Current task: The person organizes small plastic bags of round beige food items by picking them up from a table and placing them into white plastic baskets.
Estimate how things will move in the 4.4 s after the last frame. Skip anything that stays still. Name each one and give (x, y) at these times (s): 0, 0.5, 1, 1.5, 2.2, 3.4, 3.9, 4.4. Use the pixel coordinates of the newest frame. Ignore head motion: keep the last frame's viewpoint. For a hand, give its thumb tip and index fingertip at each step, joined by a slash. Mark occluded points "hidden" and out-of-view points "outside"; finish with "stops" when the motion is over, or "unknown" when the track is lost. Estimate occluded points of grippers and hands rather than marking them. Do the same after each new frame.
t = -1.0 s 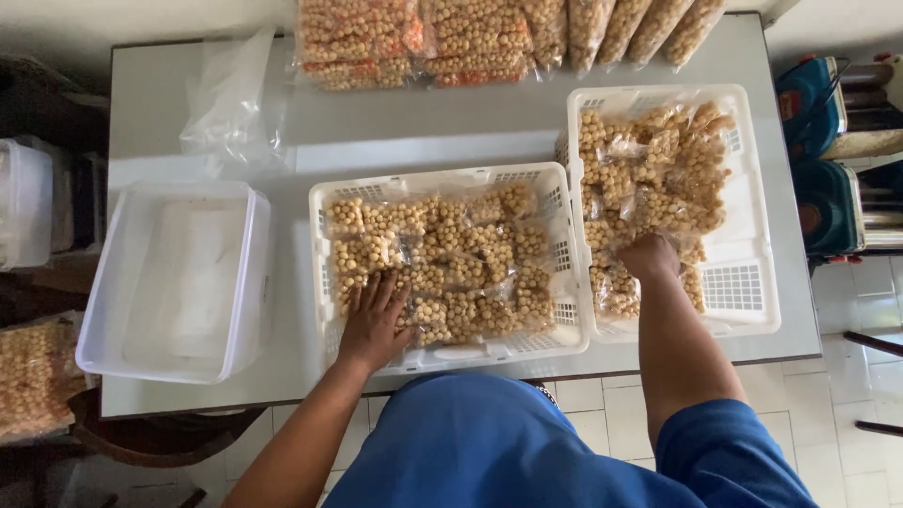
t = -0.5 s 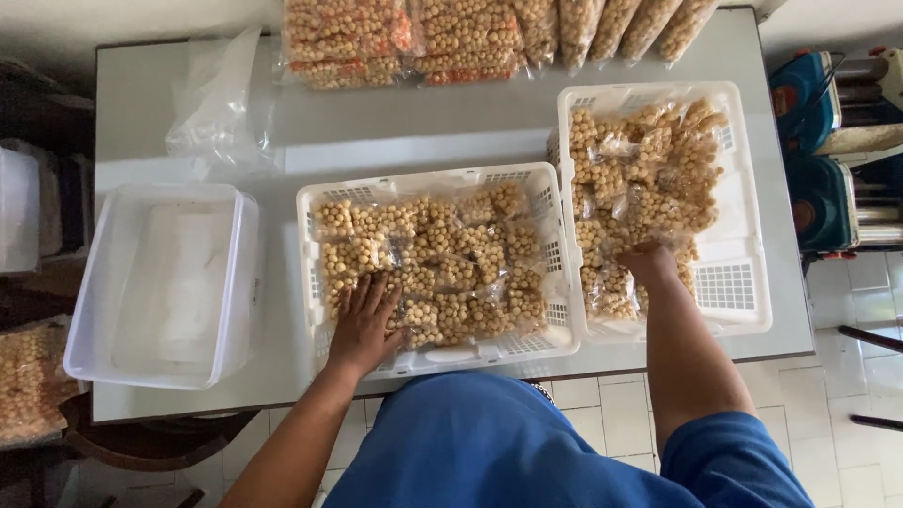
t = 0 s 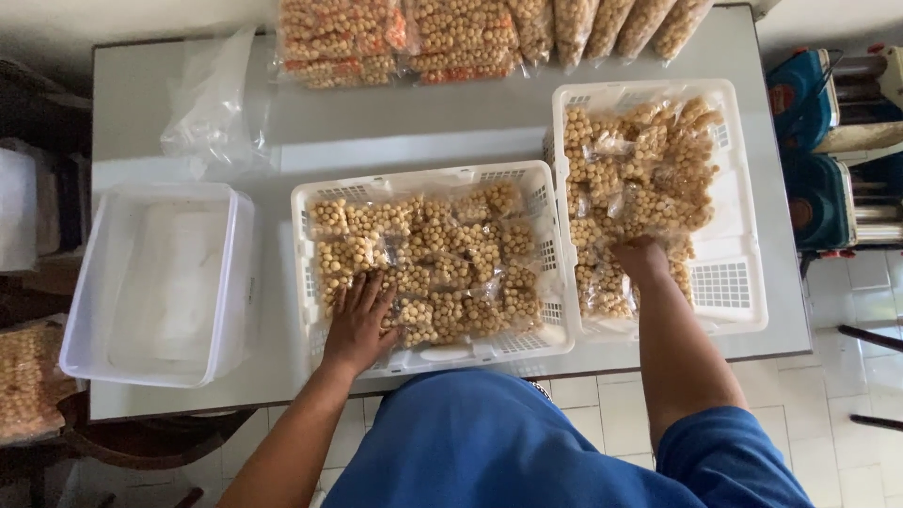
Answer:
small clear bag of beige balls: hidden hidden hidden hidden hidden (406, 304) (380, 283) (361, 270)
small clear bag of beige balls: hidden hidden hidden hidden hidden (423, 295) (409, 279) (492, 263)
small clear bag of beige balls: (677, 212) (677, 212) (677, 212) (677, 212) (682, 202) (435, 295) (431, 272) (519, 259)
left hand: (399, 326)/(396, 284) (396, 329)/(396, 283) (395, 328)/(396, 283) (399, 328)/(395, 285) (396, 329)/(395, 285) (379, 300)/(395, 288) (372, 284)/(381, 277) (350, 282)/(355, 285)
right hand: (603, 249)/(620, 246) (587, 245)/(622, 241) (597, 256)/(627, 250) (636, 257)/(654, 242) (640, 226)/(659, 214) (431, 316)/(433, 305) (425, 301)/(428, 286) (508, 278)/(508, 259)

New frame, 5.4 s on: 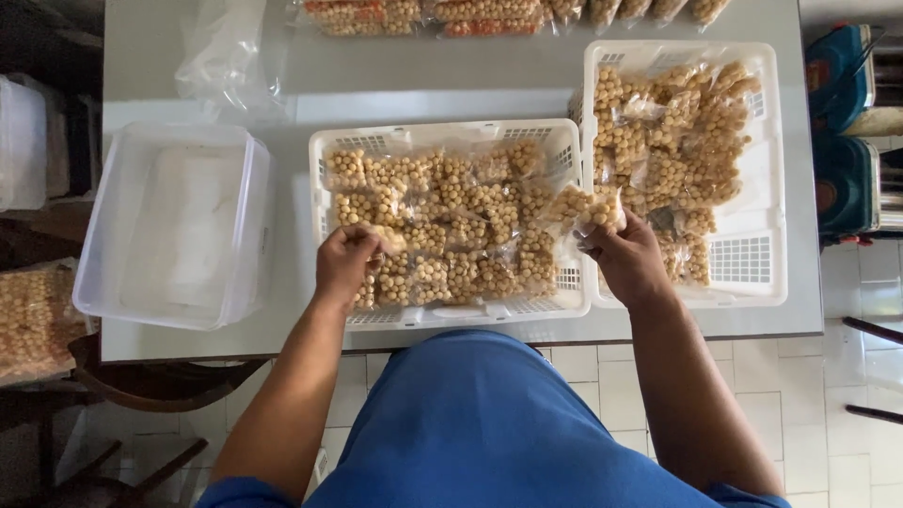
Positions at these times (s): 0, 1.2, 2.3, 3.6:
small clear bag of beige balls: (387, 241) (395, 209) (395, 209) hidden
small clear bag of beige balls: (567, 210) (504, 230) (434, 254) (444, 193)
small clear bag of beige balls: (601, 210) (538, 231) (503, 264) (500, 273)
left hand: (378, 238)/(369, 233) (454, 240)/(447, 216) (440, 271)/(434, 250) (441, 202)/(432, 157)
right hand: (585, 231)/(592, 213) (529, 249)/(530, 224) (509, 245)/(509, 242) (591, 234)/(583, 225)

